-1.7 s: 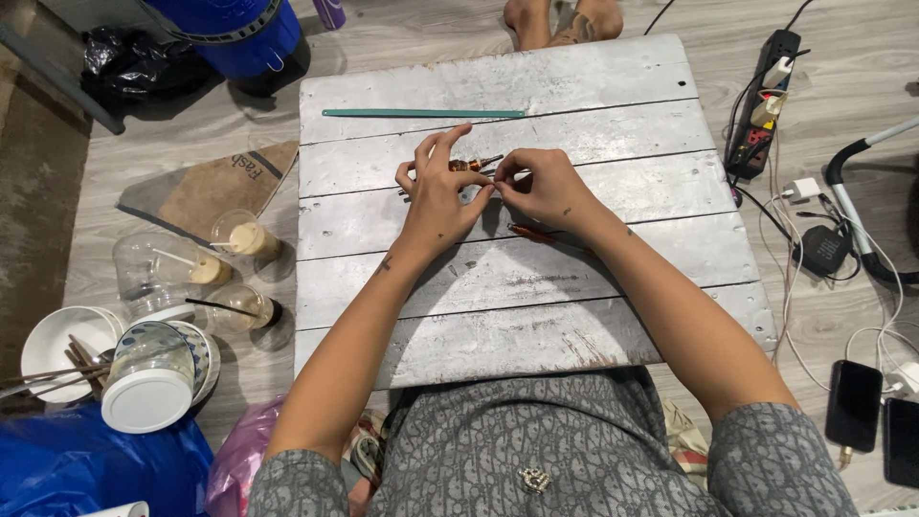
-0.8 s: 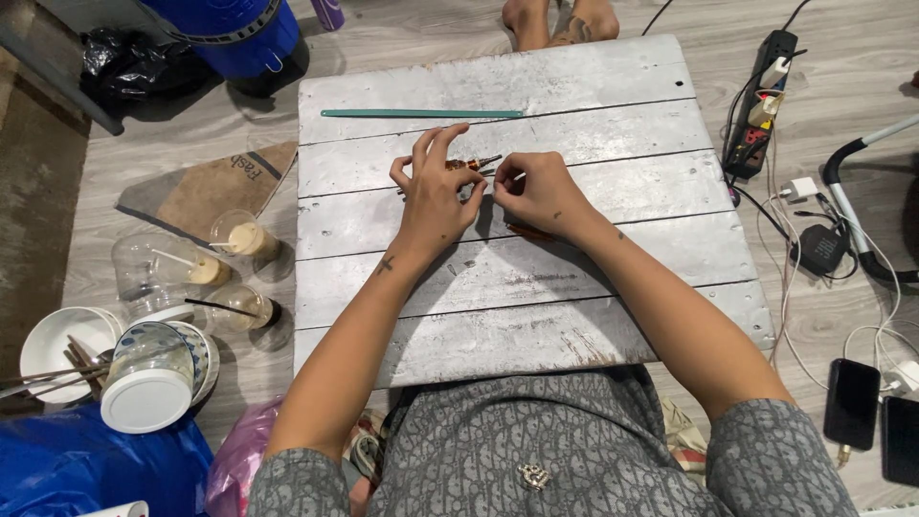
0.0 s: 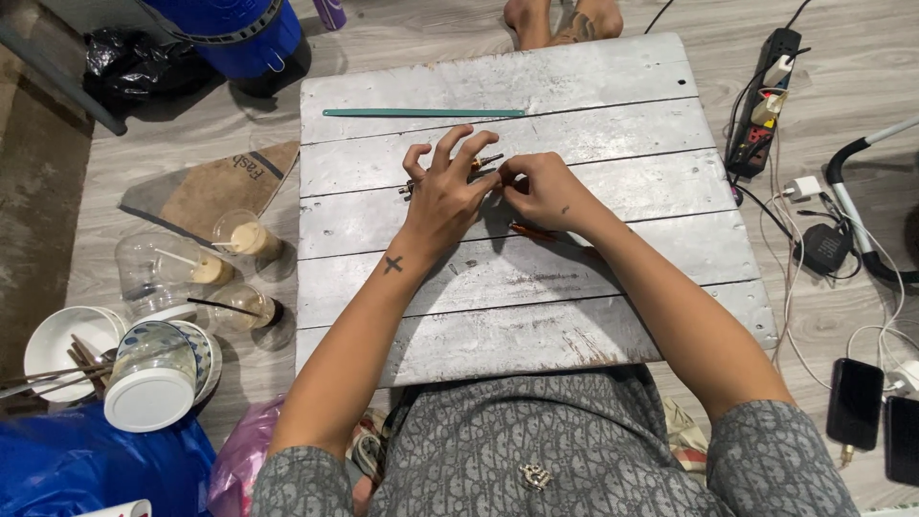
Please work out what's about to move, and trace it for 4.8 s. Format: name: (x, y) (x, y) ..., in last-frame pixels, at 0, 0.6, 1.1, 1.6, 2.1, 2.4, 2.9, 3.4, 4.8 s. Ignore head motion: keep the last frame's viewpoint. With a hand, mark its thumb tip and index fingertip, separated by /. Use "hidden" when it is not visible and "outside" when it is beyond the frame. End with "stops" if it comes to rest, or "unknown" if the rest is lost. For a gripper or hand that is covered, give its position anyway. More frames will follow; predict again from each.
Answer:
orange-handled screwdriver: (461, 167) (461, 167) (454, 172) (456, 173) (422, 136) (416, 133) (433, 144) (466, 155) (443, 145)
left hand: (484, 184)/(497, 180) (466, 180)/(469, 169) (432, 161)/(426, 152) (464, 192)/(449, 162) (440, 142)/(429, 135) (427, 130)/(435, 138) (435, 140)/(449, 148) (459, 157)/(488, 158) (445, 144)/(458, 147)
right hand: (503, 188)/(499, 181) (506, 181)/(507, 177) (501, 179)/(502, 169) (494, 199)/(484, 165) (501, 188)/(491, 156) (499, 180)/(487, 161) (523, 147)/(506, 153) (532, 133)/(526, 165) (545, 125)/(526, 110)

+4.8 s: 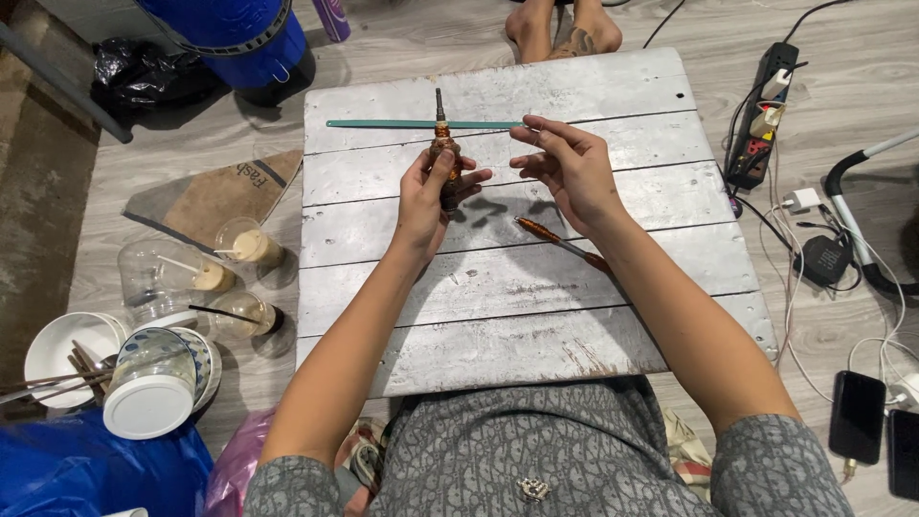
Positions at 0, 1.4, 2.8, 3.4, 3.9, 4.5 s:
orange-handled screwdriver: (445, 152) (448, 171) (457, 171) stops
left hand: (447, 151)/(459, 155) (467, 185)/(439, 174) (473, 197)/(469, 193) (477, 201)/(470, 194) stops
right hand: (545, 133)/(527, 118) (504, 185)/(515, 178) (495, 181)/(514, 181) (488, 187)/(504, 185) stops

